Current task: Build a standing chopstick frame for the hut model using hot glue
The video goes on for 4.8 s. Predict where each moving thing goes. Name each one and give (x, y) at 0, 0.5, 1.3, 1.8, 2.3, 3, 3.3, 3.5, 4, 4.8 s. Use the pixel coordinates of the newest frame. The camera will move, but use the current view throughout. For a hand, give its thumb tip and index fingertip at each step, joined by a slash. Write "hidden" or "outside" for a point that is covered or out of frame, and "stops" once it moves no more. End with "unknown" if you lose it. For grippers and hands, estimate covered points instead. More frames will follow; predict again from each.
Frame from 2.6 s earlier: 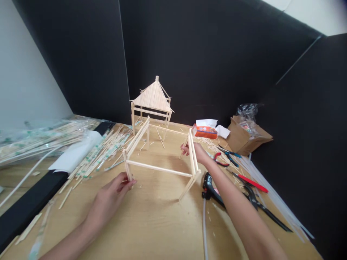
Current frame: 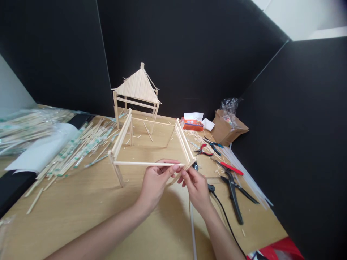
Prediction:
black hot glue gun: (196, 168) (196, 168) (196, 174) (220, 185) (206, 211) (205, 209) (204, 210) (203, 209) (200, 209) (200, 209)
right hand: (183, 172)/(178, 173) (181, 172)/(175, 172) (204, 190)/(199, 172) (207, 186)/(202, 189) (192, 207)/(188, 205) (191, 204)/(189, 208) (191, 204)/(190, 210) (190, 204)/(190, 210) (189, 204)/(188, 208) unknown

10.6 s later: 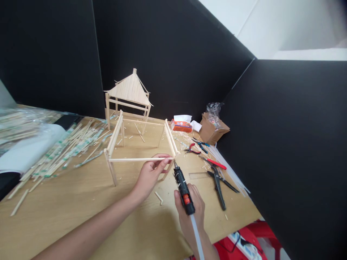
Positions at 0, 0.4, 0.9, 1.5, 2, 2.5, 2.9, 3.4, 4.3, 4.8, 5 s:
black hot glue gun: (184, 190) (184, 189) (184, 189) (184, 190) (184, 190) (185, 171) (177, 170) stops
right hand: (178, 190)/(180, 195) (179, 189)/(180, 194) (178, 189)/(180, 194) (178, 189)/(179, 194) (178, 190)/(180, 195) (183, 177)/(188, 175) (182, 177)/(182, 168) (172, 165)/(169, 161) stops

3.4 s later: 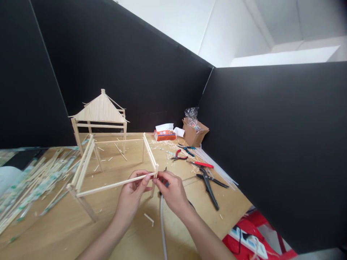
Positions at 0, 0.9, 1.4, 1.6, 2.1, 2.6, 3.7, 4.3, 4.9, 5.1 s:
left hand: (150, 174)/(148, 175) (150, 175)/(150, 176) (150, 175)/(149, 177) (150, 176)/(149, 177) (150, 175)/(150, 175) (150, 175)/(149, 177) (151, 174)/(150, 176) (150, 175)/(149, 176) (155, 194)/(154, 188) (155, 194)/(155, 192)

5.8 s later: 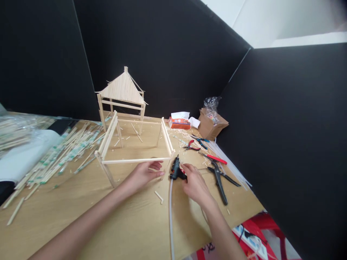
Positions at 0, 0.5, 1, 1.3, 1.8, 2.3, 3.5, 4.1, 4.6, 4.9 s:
black hot glue gun: (176, 168) (193, 163) (196, 180) (192, 185) (189, 186) (187, 187) stops
left hand: (165, 173)/(163, 164) (170, 164)/(167, 159) (167, 159)/(169, 158) stops
right hand: (186, 181)/(179, 166) (191, 170)/(187, 166) (189, 185)/(184, 193) (183, 189)/(182, 194) (182, 191)/(183, 194) (180, 191)/(180, 194) stops

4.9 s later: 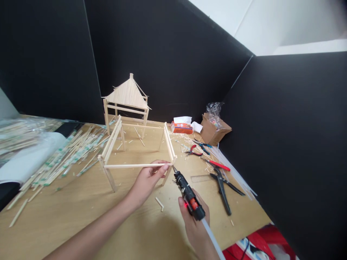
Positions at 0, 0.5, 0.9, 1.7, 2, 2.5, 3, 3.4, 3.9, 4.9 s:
black hot glue gun: (189, 195) (188, 195) (190, 195) (189, 193) (195, 192) (207, 176) (198, 182) (195, 182) (202, 193) (190, 194)
left hand: (168, 165)/(171, 166) (169, 165)/(172, 166) (169, 165)/(172, 166) (168, 166)/(172, 167) (169, 167)/(169, 164) (203, 222)/(206, 227) (203, 219)/(204, 247) (204, 217)/(207, 245) (167, 178)/(160, 179) (168, 168)/(173, 166)
right hand: (181, 197)/(181, 200) (182, 197)/(182, 202) (183, 197)/(182, 199) (181, 198)/(182, 203) (185, 197)/(184, 203) (201, 181)/(203, 176) (201, 185)/(198, 175) (191, 185)/(194, 177) (194, 197)/(186, 200) (180, 199)/(178, 196)

